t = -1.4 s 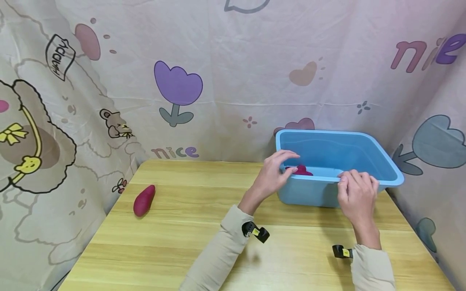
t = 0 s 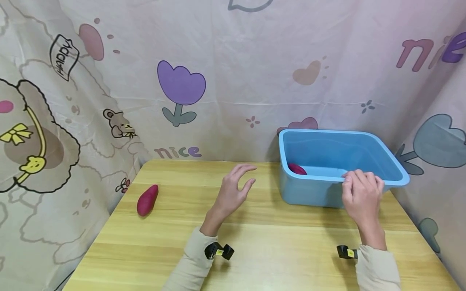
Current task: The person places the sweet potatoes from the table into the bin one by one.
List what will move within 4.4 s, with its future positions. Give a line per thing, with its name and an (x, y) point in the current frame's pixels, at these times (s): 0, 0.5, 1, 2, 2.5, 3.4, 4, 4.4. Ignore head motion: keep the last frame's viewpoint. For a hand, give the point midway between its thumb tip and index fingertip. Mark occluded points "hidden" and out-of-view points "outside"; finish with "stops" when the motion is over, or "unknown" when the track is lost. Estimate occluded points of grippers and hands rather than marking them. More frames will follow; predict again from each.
left hand: (251, 175) (235, 170) (213, 165) (186, 164) (175, 171) (154, 181) (143, 189) (142, 191)

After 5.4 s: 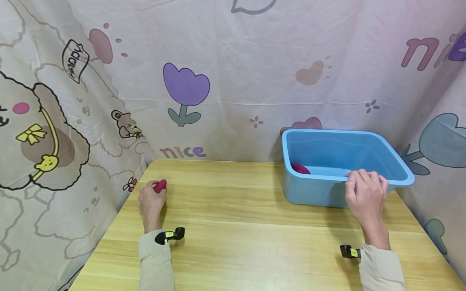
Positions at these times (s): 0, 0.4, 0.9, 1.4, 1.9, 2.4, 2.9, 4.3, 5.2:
magenta sweet potato: (156, 192) (159, 186) (166, 179) (173, 175) (181, 172) (186, 170) (192, 169) (213, 169) (228, 169)
left hand: (152, 188) (155, 182) (162, 177) (170, 173) (177, 170) (182, 168) (188, 166) (212, 167) (227, 166)

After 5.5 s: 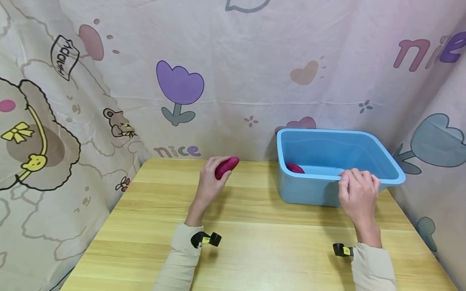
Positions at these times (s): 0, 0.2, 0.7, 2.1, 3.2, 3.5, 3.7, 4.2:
magenta sweet potato: (226, 167) (230, 167) (239, 165) (272, 155) (305, 155) (310, 157) hidden hidden
left hand: (226, 165) (229, 165) (239, 163) (272, 153) (306, 154) (310, 155) (310, 158) (295, 160)

